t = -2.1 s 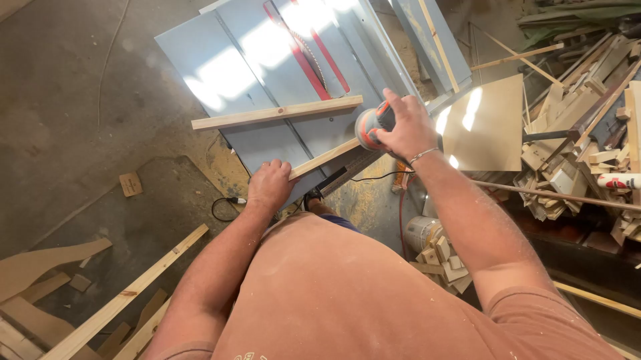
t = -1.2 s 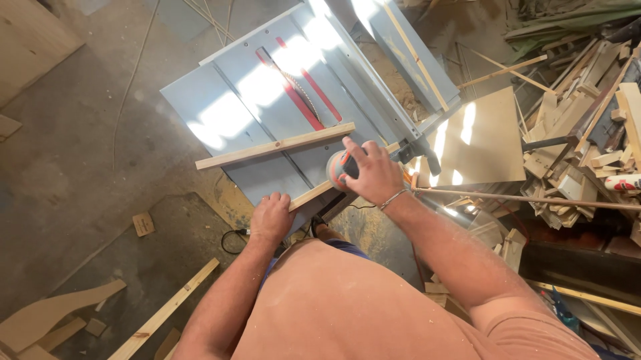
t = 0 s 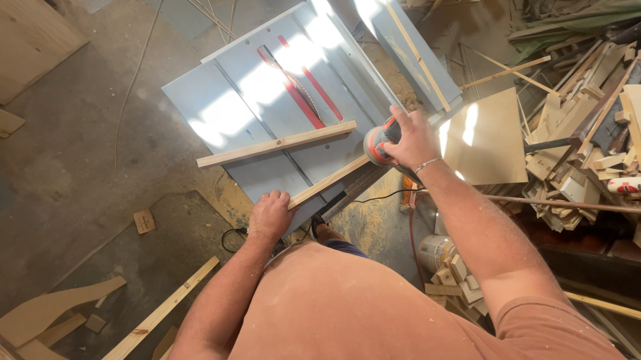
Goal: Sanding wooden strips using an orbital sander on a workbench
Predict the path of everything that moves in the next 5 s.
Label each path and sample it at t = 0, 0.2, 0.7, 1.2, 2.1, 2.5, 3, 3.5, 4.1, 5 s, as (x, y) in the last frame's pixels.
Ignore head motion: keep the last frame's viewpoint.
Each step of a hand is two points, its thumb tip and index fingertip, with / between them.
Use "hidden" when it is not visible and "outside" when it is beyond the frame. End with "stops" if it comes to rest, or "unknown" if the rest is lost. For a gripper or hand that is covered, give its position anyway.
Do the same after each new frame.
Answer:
gray and orange orbital sander: (385, 143) (368, 153) (341, 172) (385, 144) (393, 140) (384, 143) (361, 153) (327, 179) (334, 174) (301, 198)
narrow pine wood strip: (340, 174) (340, 174) (338, 176) (341, 176) (340, 175) (339, 174) (339, 173) (336, 174) (339, 178) (324, 191)
left hand: (299, 210)/(283, 205) (299, 210)/(284, 205) (297, 210)/(283, 206) (299, 211)/(285, 207) (299, 211)/(284, 207) (299, 211)/(284, 206) (299, 209)/(284, 205) (296, 209)/(284, 205) (296, 210)/(284, 207) (283, 220)/(272, 220)
right hand: (386, 146)/(393, 108) (370, 160)/(372, 122) (339, 182)/(338, 145) (387, 149)/(393, 110) (395, 145)/(401, 107) (389, 149)/(392, 110) (366, 163)/(365, 124) (326, 188)/(319, 152) (337, 185)/(332, 146) (311, 210)/(294, 174)

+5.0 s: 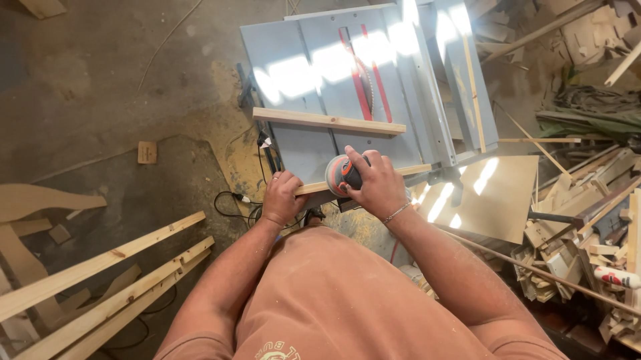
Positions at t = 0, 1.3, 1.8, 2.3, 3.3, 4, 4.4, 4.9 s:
gray and orange orbital sander: (346, 175) (319, 185) (304, 186) (309, 186) (306, 185) (383, 168) (350, 174) (332, 182)
left hand: (309, 192)/(299, 188) (308, 195)/(310, 179) stops
right hand: (349, 189)/(349, 150) (323, 200)/(316, 163) (311, 203)/(301, 167) (314, 204)/(305, 167) (308, 203)/(303, 163) (385, 178)/(395, 141) (349, 189)/(355, 150) (327, 199)/(329, 161)

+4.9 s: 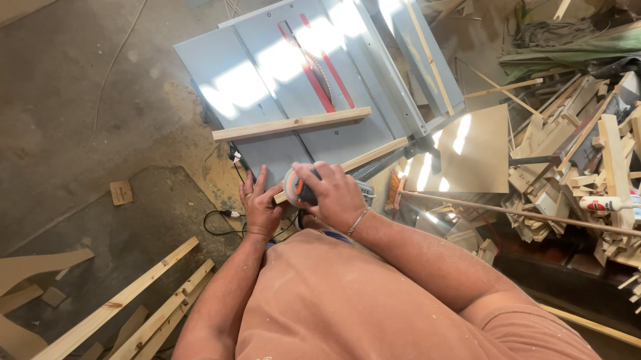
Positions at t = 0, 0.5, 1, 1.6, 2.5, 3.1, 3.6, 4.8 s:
gray and orange orbital sander: (303, 186) (362, 157) (359, 154) (384, 140) (398, 129) (394, 129) (407, 127) (383, 142)
narrow pine wood strip: (343, 168) (339, 171) (345, 169) (351, 162) (354, 156) (354, 156) (355, 157) (350, 162)
left hand: (289, 200)/(286, 185) (294, 198)/(286, 183) (299, 202)/(295, 185) (311, 188)/(303, 181) (315, 185)/(302, 178) (313, 185)/(302, 177) stops
right hand: (303, 204)/(295, 166) (365, 166)/(370, 128) (359, 167)/(367, 126) (383, 150)/(394, 112) (399, 138)/(411, 100) (395, 138)/(406, 100) (409, 133)/(422, 96) (381, 152)/(393, 114)

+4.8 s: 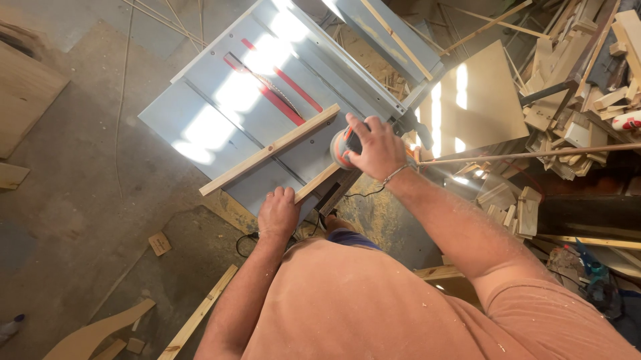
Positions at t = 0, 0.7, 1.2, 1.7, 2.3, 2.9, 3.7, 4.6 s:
gray and orange orbital sander: (349, 146) (372, 121) (336, 150) (331, 161) (373, 119) (319, 173) (340, 152) (296, 198)
narrow pine wood strip: (333, 168) (332, 165) (332, 164) (332, 164) (333, 164) (329, 165) (333, 164) (319, 183)
left hand: (301, 205)/(288, 201) (303, 204)/(288, 200) (302, 202)/(287, 200) (298, 202)/(287, 200) (302, 206)/(287, 203) (294, 204)/(284, 203) (300, 205)/(287, 202) (278, 221)/(269, 219)
right hand: (351, 156)/(348, 116) (375, 126)/(376, 85) (337, 158)/(329, 120) (332, 171)/(325, 133) (376, 122)/(378, 82) (319, 184)/(308, 150) (346, 160)/(338, 120) (305, 207)/(285, 173)

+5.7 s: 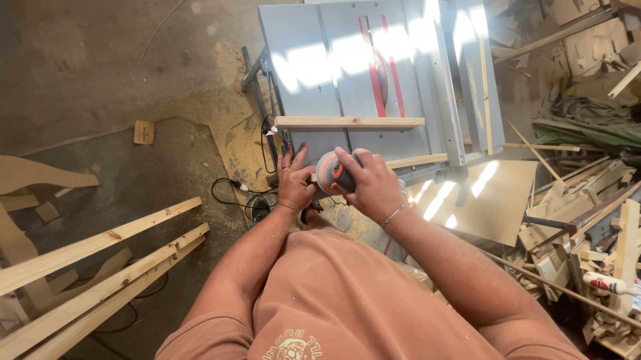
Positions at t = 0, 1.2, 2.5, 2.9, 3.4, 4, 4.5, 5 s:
gray and orange orbital sander: (337, 173) (322, 171) (362, 161) (335, 172) (358, 175) (398, 175) (360, 191) (424, 165)
left hand: (321, 180)/(323, 169) (322, 180)/(319, 165) (322, 180)/(321, 167) (321, 179)/(319, 169) (324, 182)/(320, 170) (325, 186)/(313, 178) stops
right hand: (339, 190)/(338, 151) (324, 187)/(327, 144) (366, 175)/(371, 131) (337, 188)/(336, 147) (362, 188)/(356, 149) (400, 183)/(395, 147) (361, 201)/(350, 162) (427, 174)/(426, 134)

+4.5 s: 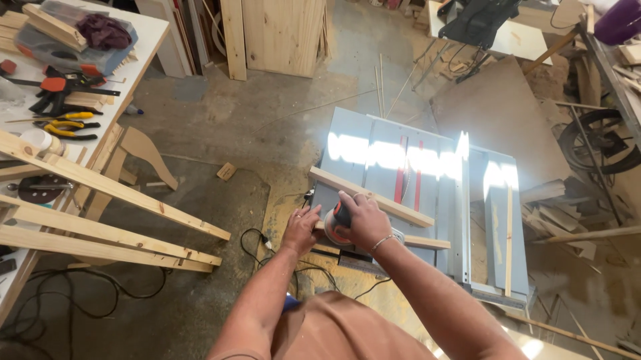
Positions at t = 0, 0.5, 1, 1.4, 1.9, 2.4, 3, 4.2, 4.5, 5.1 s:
gray and orange orbital sander: (340, 223) (403, 227) (362, 224) (326, 220) (327, 223) (327, 224) (381, 212) (401, 214) (418, 218) (433, 227)
narrow pine wood strip: (382, 236) (375, 237) (380, 239) (379, 244) (380, 237) (377, 225) (377, 222) (380, 226) (380, 228) (377, 231)
left hand: (323, 232)/(318, 224) (326, 234)/(319, 224) (325, 235)/(323, 224) (320, 233)/(322, 224) (319, 233)/(321, 226) (318, 232)/(322, 225) (322, 235)/(323, 227) (340, 233)/(330, 225) (337, 231)/(325, 221) (330, 228)/(319, 217)
right hand: (338, 231)/(341, 195) (403, 236)/(411, 202) (363, 234)/(364, 199) (326, 232)/(326, 198) (329, 236)/(327, 201) (327, 238)/(326, 204) (380, 218)/(390, 189) (397, 224)/(410, 197) (415, 225)/(430, 199) (431, 235)/(448, 210)

